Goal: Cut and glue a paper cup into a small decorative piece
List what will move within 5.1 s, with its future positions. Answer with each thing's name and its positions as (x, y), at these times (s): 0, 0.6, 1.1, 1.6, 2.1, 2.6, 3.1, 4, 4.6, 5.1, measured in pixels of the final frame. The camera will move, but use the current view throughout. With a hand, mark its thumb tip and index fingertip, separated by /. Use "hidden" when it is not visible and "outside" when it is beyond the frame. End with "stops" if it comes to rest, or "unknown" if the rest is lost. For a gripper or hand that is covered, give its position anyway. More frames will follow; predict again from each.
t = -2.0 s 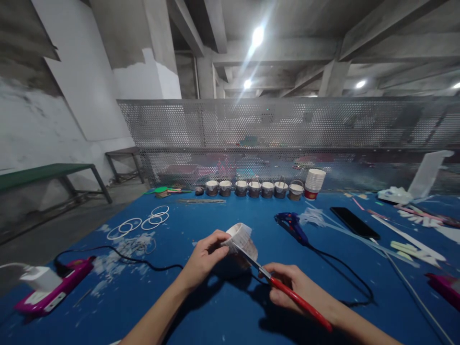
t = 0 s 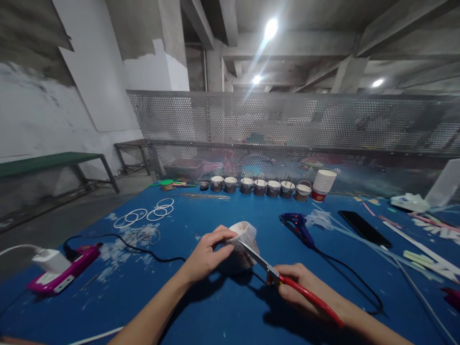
paper cup wrapped in translucent strip: (243, 244) (242, 252) (243, 259) (241, 265) (238, 272) (236, 273) (234, 277) (231, 278) stops
left hand: (233, 247)/(241, 244) (231, 253)/(241, 251) (231, 258)/(242, 256) (229, 263)/(244, 260) (229, 273)/(246, 271) (226, 268)/(242, 273) (228, 265)/(239, 274) (228, 270)/(241, 281) stops
right hand: (280, 292)/(286, 299) (285, 294)/(287, 296) (285, 293)/(288, 296) (284, 296)/(290, 299) (284, 300)/(289, 299) (286, 301)/(295, 298) (285, 292)/(284, 300) (277, 293)/(293, 292) (274, 299)/(287, 293) (280, 314)/(293, 295)

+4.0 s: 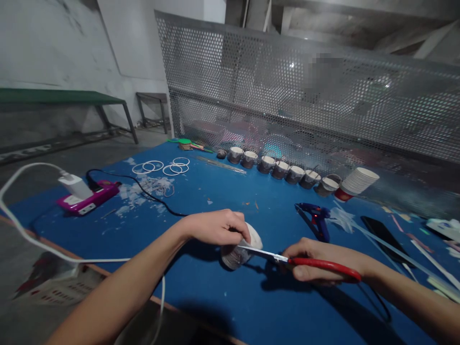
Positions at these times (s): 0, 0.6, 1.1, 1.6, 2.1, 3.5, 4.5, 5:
paper cup wrapped in translucent strip: (240, 247) (239, 247) (239, 247) (251, 210) (255, 204) (259, 208) (260, 232) (244, 212)
red-handled scissors: (293, 261) (290, 258) (291, 266) (304, 241) (279, 216) (292, 216) (287, 216) (285, 278)
left hand: (238, 239)/(249, 252) (238, 242)/(249, 256) (239, 241)/(251, 255) (239, 205)/(249, 206) (249, 204)/(247, 200) (258, 207)/(255, 208) (259, 221)/(253, 222) (232, 205)/(228, 212)
right hand: (293, 277)/(303, 279) (288, 281)/(297, 278) (291, 297)/(305, 283) (288, 246)/(283, 237) (270, 218)/(273, 205) (280, 216)/(287, 200) (277, 225)/(278, 200) (275, 288)/(269, 253)

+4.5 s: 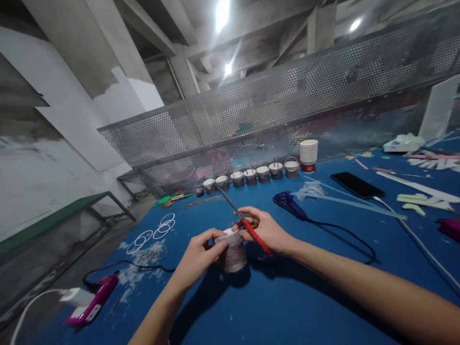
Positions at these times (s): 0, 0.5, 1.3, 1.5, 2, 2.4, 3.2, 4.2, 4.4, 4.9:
paper cup wrapped in translucent strip: (231, 250) (213, 241) (214, 244) (215, 245) (217, 245) (218, 245) (219, 246) (221, 255) (222, 260) (222, 270)
red-handled scissors: (246, 224) (268, 277) (257, 283) (257, 282) (259, 282) (259, 281) (261, 279) (271, 275) (274, 273) (274, 268)
left hand: (227, 242)/(228, 243) (197, 242)/(201, 249) (203, 259)/(205, 261) (205, 260)/(207, 262) (207, 259)/(207, 263) (209, 259)/(209, 262) (212, 260)/(212, 262) (208, 260)/(218, 260) (211, 260)/(220, 262) (218, 266)/(225, 270)
right hand: (238, 237)/(237, 215) (260, 291)/(250, 263) (252, 299)/(247, 281) (251, 299)/(246, 281) (249, 300)/(246, 282) (249, 298)/(248, 284) (251, 297)/(252, 286) (261, 293)/(266, 287) (267, 293)/(271, 284) (270, 294)/(275, 284)

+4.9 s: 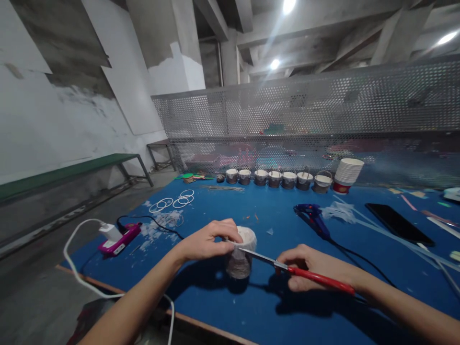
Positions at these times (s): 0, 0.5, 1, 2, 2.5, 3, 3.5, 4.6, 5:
paper cup wrapped in translucent strip: (241, 253) (237, 256) (236, 262) (236, 269) (239, 255) (241, 233) (230, 223) (237, 224) (239, 240)
red-handled scissors: (291, 269) (293, 271) (293, 272) (291, 274) (295, 286) (273, 239) (276, 251) (267, 219) (255, 228)
left hand: (240, 248)/(242, 253) (235, 252)/(240, 260) (235, 258)/(243, 268) (239, 269)/(248, 281) (243, 253)/(248, 259) (234, 233)/(241, 236) (224, 225)/(228, 222) (228, 226)/(238, 221) (229, 237)/(242, 236)
right hand: (286, 291)/(286, 285) (286, 295)/(285, 283) (288, 297)/(288, 285) (288, 302)/(295, 295) (297, 318)/(293, 292) (256, 242)/(263, 227) (266, 249)/(264, 234) (257, 223)/(258, 205) (249, 240)/(242, 219)

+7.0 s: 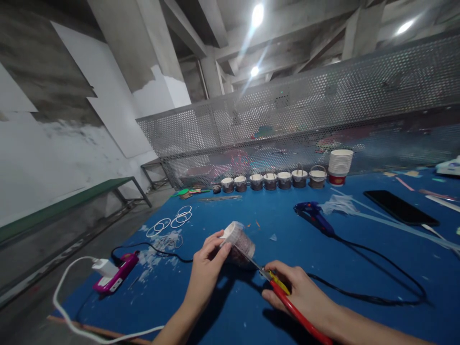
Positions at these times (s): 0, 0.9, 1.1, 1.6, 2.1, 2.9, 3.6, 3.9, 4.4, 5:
paper cup wrapped in translucent strip: (239, 242) (242, 245) (243, 246) (245, 258) (246, 268) (241, 278) (238, 285) (235, 287) stops
red-handled scissors: (275, 286) (277, 283) (278, 284) (288, 282) (293, 283) (298, 288) stops
left hand: (229, 244)/(232, 245) (234, 247)/(237, 244) (232, 248)/(237, 246) (233, 254)/(237, 248) (237, 261)/(244, 257) (232, 268)/(251, 272) (232, 277)/(257, 287) (234, 279)/(257, 296) (236, 281)/(255, 297) (237, 285)/(256, 299)
right hand: (264, 294)/(266, 287) (263, 293)/(268, 294) (265, 294)/(271, 296) (278, 300)/(282, 299) (286, 300)/(290, 301) (292, 312)/(303, 310) (292, 310)/(305, 316) (289, 309)/(301, 313) (291, 310)/(311, 311) (291, 314)/(311, 311)

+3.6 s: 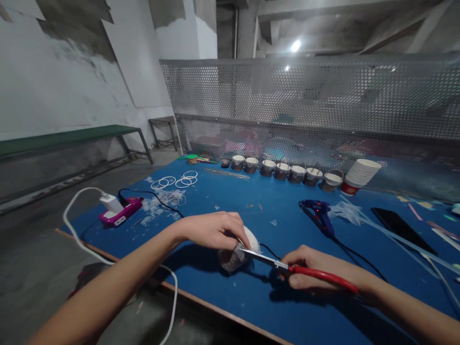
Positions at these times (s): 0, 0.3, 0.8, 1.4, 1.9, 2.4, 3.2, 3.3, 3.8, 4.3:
paper cup wrapped in translucent strip: (239, 251) (237, 251) (235, 250) (233, 251) (236, 250) (240, 212) (239, 205) (238, 204) (238, 210) (243, 213)
red-handled scissors: (293, 268) (289, 266) (291, 267) (291, 267) (291, 280) (290, 238) (266, 212) (263, 211) (270, 205) (259, 208)
left hand: (234, 242)/(258, 257) (236, 245)/(257, 265) (236, 247)/(252, 264) (237, 251)/(251, 266) (237, 243)/(251, 253) (226, 210)/(235, 210) (237, 216)/(244, 215) (240, 214)/(242, 218) (240, 212)/(231, 221) (251, 217)/(247, 223)
right hand: (286, 284)/(292, 291) (286, 282)/(289, 287) (286, 283)/(298, 288) (284, 286)/(299, 289) (287, 304)/(291, 286) (272, 237)/(273, 228) (252, 204)/(256, 200) (248, 206)/(255, 201) (259, 204)/(266, 188) (250, 210)/(256, 198)

